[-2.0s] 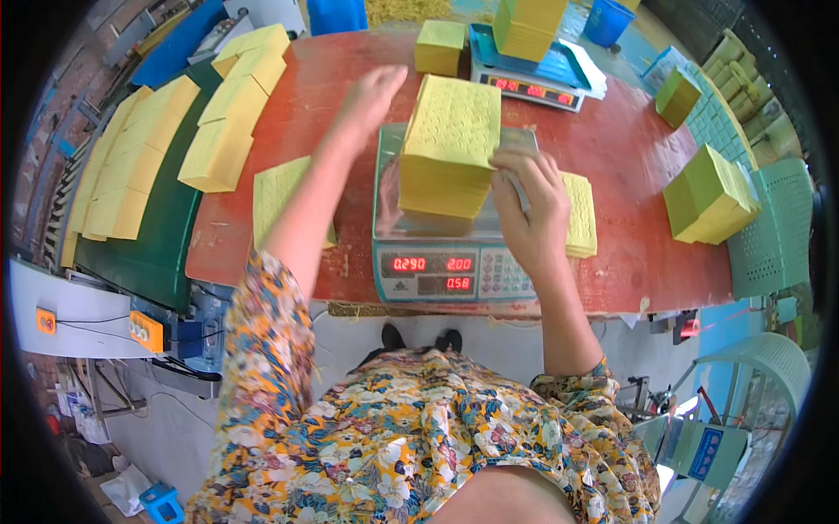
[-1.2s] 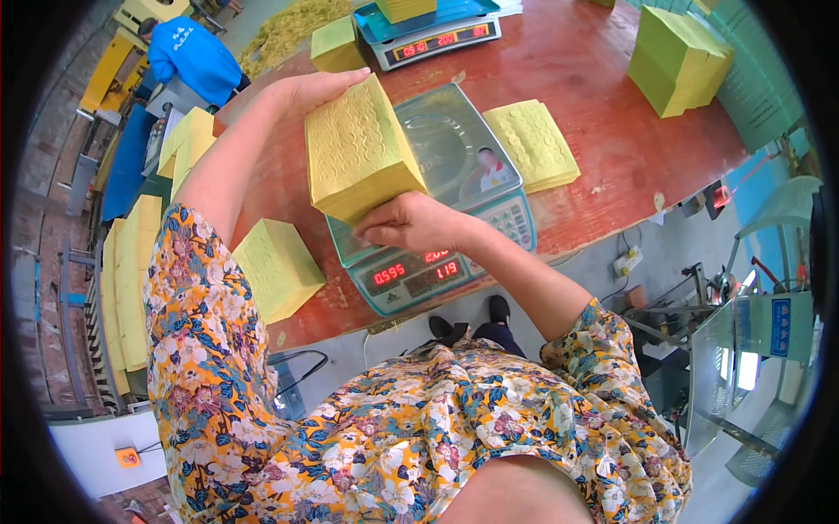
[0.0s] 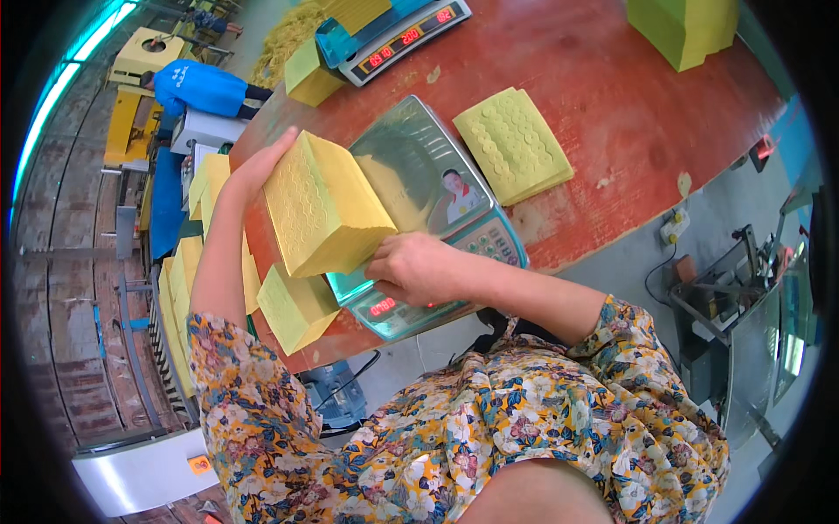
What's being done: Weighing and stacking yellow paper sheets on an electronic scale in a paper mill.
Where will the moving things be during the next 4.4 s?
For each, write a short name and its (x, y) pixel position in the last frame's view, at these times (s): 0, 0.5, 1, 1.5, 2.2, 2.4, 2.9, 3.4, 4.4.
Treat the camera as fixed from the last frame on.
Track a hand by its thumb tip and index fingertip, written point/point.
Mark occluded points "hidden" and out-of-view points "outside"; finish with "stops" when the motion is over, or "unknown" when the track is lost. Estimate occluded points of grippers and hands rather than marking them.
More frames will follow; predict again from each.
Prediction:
thick stack of yellow paper: (325, 206) (329, 208) (329, 224) stops
thick stack of yellow paper: (296, 308) (296, 308) (296, 308) (309, 288) (314, 348) (316, 350) (309, 348) (319, 341) (332, 333)
left hand: (292, 131)/(304, 147) (302, 176)/(288, 158) (245, 304)/(249, 304) (289, 298)/(302, 287) (276, 374)/(297, 353) (279, 368)/(296, 348) (274, 369)/(296, 350) (292, 368)/(309, 351) (293, 381)/(304, 366)
right hand: (383, 285)/(385, 277) (385, 274)/(379, 270) (360, 357)/(342, 337) (280, 264)/(288, 241) (318, 286)/(320, 282) (316, 296)/(317, 298) (308, 300)/(309, 297) (313, 289)/(311, 282) (383, 343)/(377, 348)

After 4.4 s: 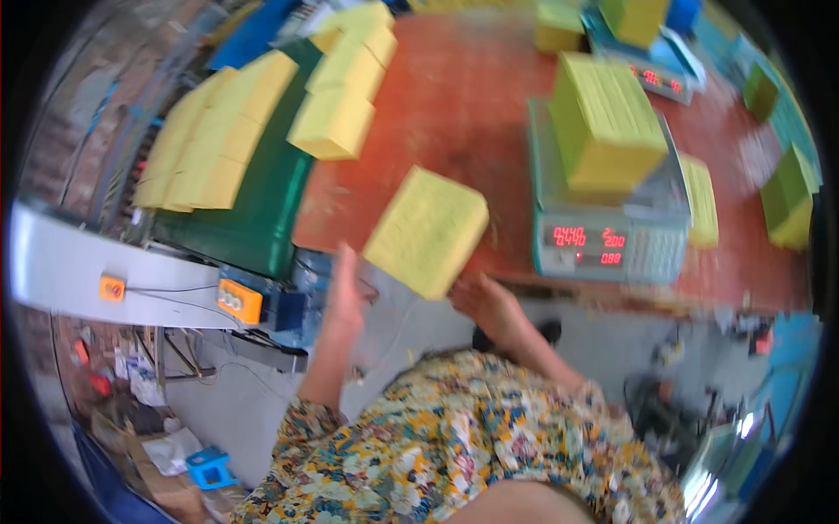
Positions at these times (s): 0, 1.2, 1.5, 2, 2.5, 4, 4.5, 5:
thick stack of yellow paper: (426, 232) (501, 109) (560, 52) (567, 71) (572, 76) (640, 83) stops
left hand: (346, 252)/(353, 247) (442, 171)/(447, 119) (528, 10)/(527, 32) (544, 29)/(537, 55) (528, 45)/(531, 68) (422, 254)/(413, 236) (470, 342)/(470, 331) (494, 381)/(504, 368)
right hand: (482, 277)/(461, 279) (593, 132)/(548, 124) (613, 65)/(594, 69) (609, 83)/(596, 89) (612, 92)/(604, 98) (566, 318)/(549, 318) (508, 331)/(499, 329) (504, 351)/(498, 347)

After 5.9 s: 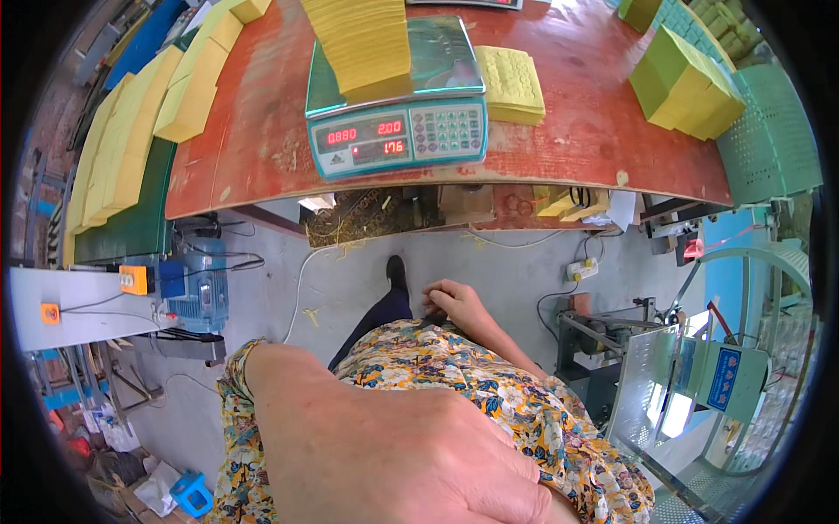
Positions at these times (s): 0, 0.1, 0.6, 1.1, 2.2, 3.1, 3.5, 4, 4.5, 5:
thin bunch of yellow paper sheets: (510, 80) (510, 80) (510, 80) (513, 82) outside outside outside stops
left hand: outside outside/(497, 504) (516, 117)/(518, 100) (520, 119)/(521, 111) outside/(383, 10) outside outside (228, 133)/(235, 137) (260, 153)/(266, 157) (222, 84)/(247, 87)
right hand: (434, 294)/(425, 294) (434, 288)/(424, 287) (432, 225)/(423, 226) (509, 198)/(497, 198) (502, 10)/(487, 13) outside outside (472, 27)/(461, 16) (473, 59)/(460, 50) (453, 49)/(441, 45)

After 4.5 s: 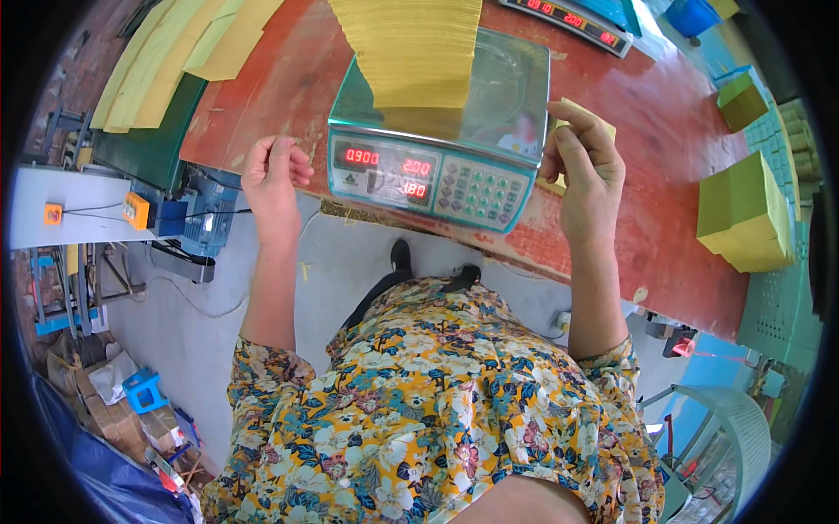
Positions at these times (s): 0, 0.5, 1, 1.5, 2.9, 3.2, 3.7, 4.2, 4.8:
thick stack of yellow paper: (417, 72) (417, 72) (413, 84) (449, 134) (699, 215) (695, 207) (696, 186) stops
thick stack of yellow paper: (406, 20) (406, 20) (411, 2) (444, 39) (734, 190) (736, 181) stops
thin bunch of yellow paper sheets: outside outside outside outside (753, 186) (753, 174) stops
left hand: (286, 140)/(293, 145) (258, 51)/(290, 56) outside outside (735, 158)/(723, 163) (740, 152)/(722, 161) (604, 86)/(611, 98) (276, 137)/(346, 124) (272, 94)/(293, 99)
right hand: (563, 130)/(553, 111) (546, 101)/(534, 87) outside (479, 175)/(467, 171) (684, 243)/(686, 234) (678, 233)/(686, 223) (610, 226)/(604, 215) (291, 141)/(287, 158) (274, 108)/(264, 117)

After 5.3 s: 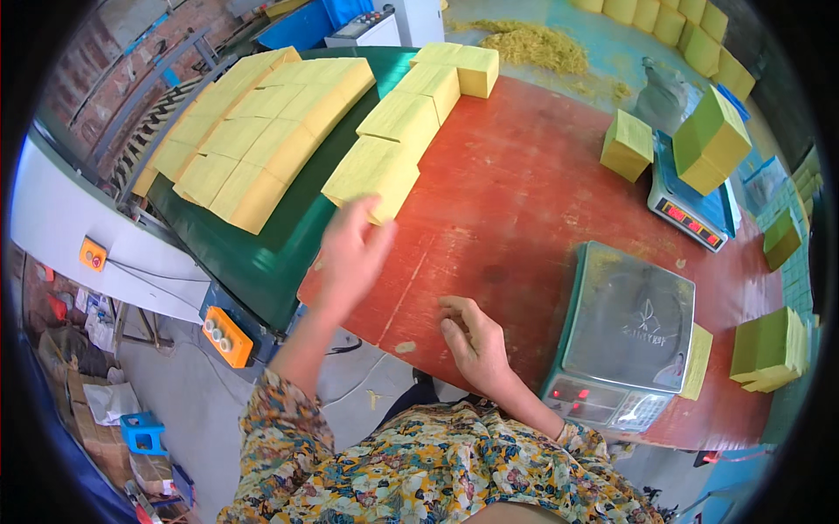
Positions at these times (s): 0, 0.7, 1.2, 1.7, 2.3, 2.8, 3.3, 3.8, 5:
thick stack of yellow paper: (372, 177) (370, 185) (397, 201) (454, 341) (460, 362) (659, 337) (658, 329) (646, 317) (652, 312)
left hand: (389, 224)/(375, 202) (361, 176)/(352, 168) (385, 187)/(395, 193) (451, 322)/(462, 304) (435, 341)/(433, 306) (638, 305)/(651, 287) (609, 282)/(605, 277) (617, 283)/(626, 270) (628, 292)/(618, 264)
right hand: (449, 323)/(446, 307) (443, 216)/(446, 202) (442, 203)/(442, 195) (468, 401)/(467, 392) (462, 418)/(450, 395) (686, 377)/(700, 349) (673, 337)/(675, 321) (697, 317)/(686, 306) (703, 310)/(719, 281)

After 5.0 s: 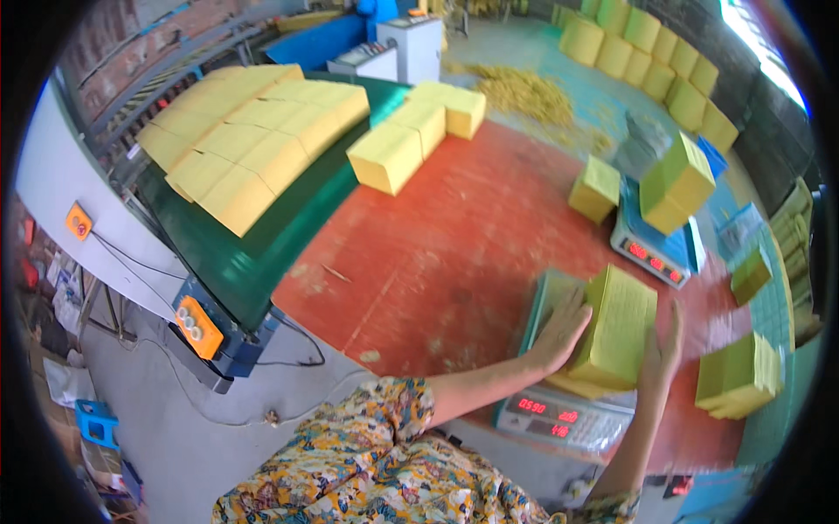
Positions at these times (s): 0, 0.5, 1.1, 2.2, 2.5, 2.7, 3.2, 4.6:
thick stack of yellow paper: (384, 159) (382, 154) (410, 197) (390, 351) (387, 351) (383, 357) (620, 264) (647, 265)
left hand: (586, 311)/(578, 288) (364, 148)/(349, 137) (395, 182)/(407, 172) (356, 365)/(367, 350) (359, 365)/(374, 356) (339, 366)/(356, 358) (618, 255)/(609, 233) (618, 268)/(626, 280)
right hand: (661, 328)/(676, 301) (408, 188)/(416, 154) (401, 170)/(405, 156) (405, 362)/(428, 334) (424, 362)/(438, 342) (442, 394)/(438, 393) (681, 322)/(651, 308) (666, 303)/(651, 291)

